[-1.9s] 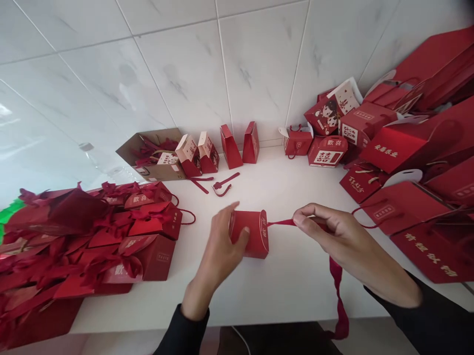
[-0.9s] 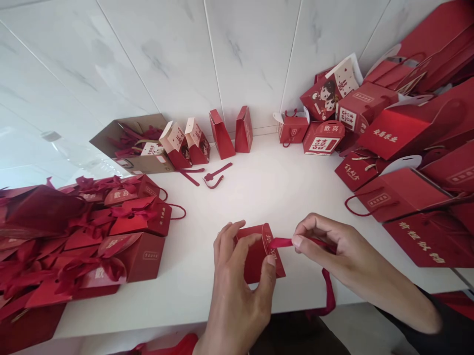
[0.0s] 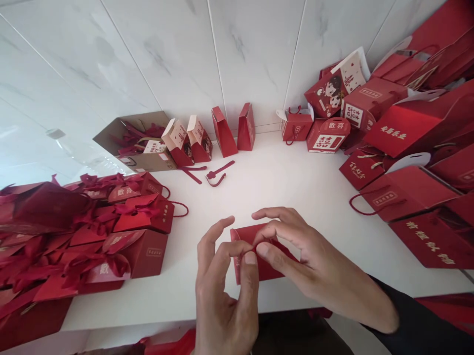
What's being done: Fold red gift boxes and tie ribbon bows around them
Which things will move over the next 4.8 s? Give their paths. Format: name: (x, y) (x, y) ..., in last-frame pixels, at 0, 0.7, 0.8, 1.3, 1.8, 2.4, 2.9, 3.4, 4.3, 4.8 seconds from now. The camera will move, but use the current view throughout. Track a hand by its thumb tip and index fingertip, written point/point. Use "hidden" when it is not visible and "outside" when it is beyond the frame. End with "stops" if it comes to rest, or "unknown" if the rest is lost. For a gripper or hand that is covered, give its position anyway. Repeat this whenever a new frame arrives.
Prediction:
small red gift box with gold lettering: (258, 254) (247, 256) (247, 256) (249, 256) (253, 255) (256, 254) (262, 250) (262, 250) (280, 260) (277, 259)
long red satin ribbon: (268, 244) (237, 252) (235, 252) (235, 250) (232, 251) (231, 250) (234, 250) (264, 246) (263, 216) (272, 229)
left hand: (246, 252)/(254, 253) (228, 260)/(218, 246) (227, 258)/(220, 245) (226, 246)/(232, 255) (216, 242)/(226, 259) (216, 245)/(222, 254) (171, 268)/(173, 282) (236, 237)/(237, 227) (273, 232)/(275, 245) (261, 223)/(273, 234)
right hand: (259, 245)/(254, 247) (236, 244)/(240, 257) (235, 244)/(241, 259) (236, 244)/(240, 257) (240, 242)/(242, 253) (243, 250)/(240, 235) (294, 253)/(285, 229) (299, 246)/(298, 251) (267, 225)/(252, 223) (289, 225)/(274, 222)

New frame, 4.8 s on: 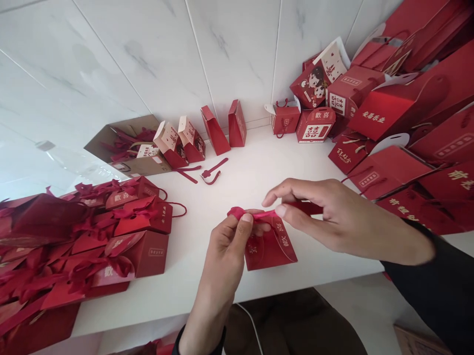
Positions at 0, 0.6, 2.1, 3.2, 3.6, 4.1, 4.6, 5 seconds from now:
small red gift box with gold lettering: (270, 243) (270, 243) (253, 251) (252, 249) (245, 247) (240, 250) (251, 255) (252, 256)
long red satin ribbon: (263, 216) (260, 218) (239, 209) (235, 204) (227, 211) (226, 210) (234, 215) (250, 231)
left hand: (253, 211)/(266, 221) (268, 227)/(270, 218) (180, 216)/(172, 203) (249, 208)/(251, 231) (229, 207)/(238, 226) (221, 206)/(234, 203) (231, 225)/(241, 230) (238, 241)/(244, 224)
right hand: (277, 210)/(264, 209) (284, 206)/(281, 194) (275, 183)/(262, 198) (226, 209)/(201, 197) (246, 208)/(236, 207) (247, 215)/(250, 221) (242, 211)/(234, 222) (254, 221)/(259, 228)

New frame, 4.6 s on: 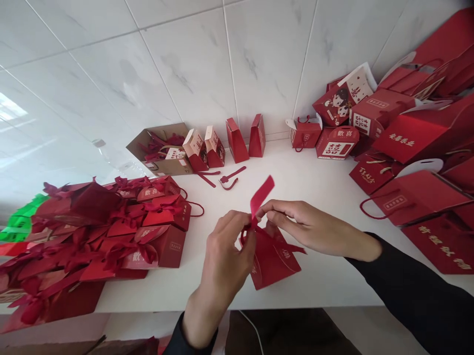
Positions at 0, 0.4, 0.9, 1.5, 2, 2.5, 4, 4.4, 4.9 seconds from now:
small red gift box with gold lettering: (272, 257) (273, 257) (286, 270) stops
long red satin ribbon: (256, 219) (271, 236) (270, 246) (270, 252) (274, 260) (276, 259) (284, 255) (282, 250) (282, 249)
left hand: (252, 228)/(262, 233) (258, 243)/(266, 227) (222, 256)/(235, 255) (240, 251)/(249, 257) (237, 265)/(248, 271) (237, 267)/(251, 271) (284, 264)/(278, 243) (277, 255)/(278, 255) (273, 250)/(266, 242)
right hand: (264, 215)/(254, 225) (276, 225)/(279, 234) (305, 238)/(299, 231) (297, 251)/(296, 254) (301, 262)/(295, 260) (301, 256)/(296, 255) (299, 252)/(289, 254) (296, 251)/(286, 251) (300, 255)/(294, 246)

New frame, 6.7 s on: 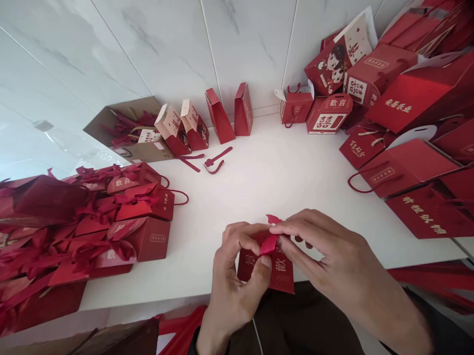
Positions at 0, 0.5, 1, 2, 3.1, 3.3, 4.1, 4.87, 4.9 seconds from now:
small red gift box with gold lettering: (267, 263) (274, 259) (279, 250) (293, 266) (288, 263) (288, 261) (281, 258) (285, 258) (285, 258)
long red satin ribbon: (269, 242) (263, 236) (277, 242) (284, 241) (278, 243) (278, 244) (276, 252) (281, 246) (281, 246)
left hand: (262, 254)/(262, 262) (264, 240)/(269, 240) (262, 244)/(262, 245) (291, 244)/(307, 251) (281, 233)/(296, 231) (290, 244)/(294, 237) (285, 245)/(289, 243) (267, 250)/(281, 243) (266, 250)/(279, 243)
right hand: (285, 233)/(273, 234) (286, 238)/(271, 235) (312, 232)/(316, 239) (295, 237)/(283, 235) (289, 244)/(284, 247) (293, 247)/(293, 244) (299, 252)/(292, 257) (284, 241)/(276, 244) (284, 240)/(278, 244)

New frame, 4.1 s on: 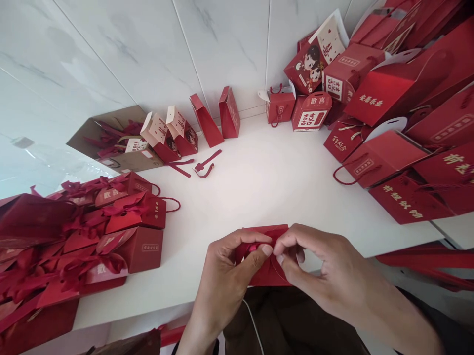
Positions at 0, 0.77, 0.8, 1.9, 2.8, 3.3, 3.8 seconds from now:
long red satin ribbon: (263, 250) (268, 245) (268, 245) (269, 247) (267, 254) (267, 253) (261, 261)
left hand: (271, 243)/(274, 241) (256, 250)/(267, 241) (256, 250)/(265, 242) (255, 249)/(258, 252) (242, 258)/(241, 275) (238, 265)/(234, 267) (248, 257)/(241, 258)
right hand: (286, 249)/(279, 254) (271, 240)/(264, 243) (271, 238)/(266, 243) (279, 233)/(273, 237) (291, 229)/(289, 232) (294, 226)/(292, 231) (270, 248)/(264, 246)

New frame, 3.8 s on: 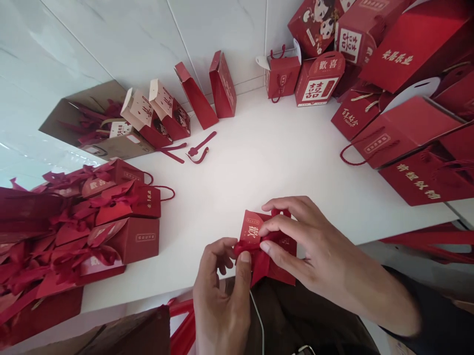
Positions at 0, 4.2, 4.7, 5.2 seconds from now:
small red gift box with gold lettering: (267, 249) hidden (24, 216) (24, 216)
long red satin ribbon: (258, 251) hidden outside outside
right hand: (267, 239)/(261, 236) outside unknown

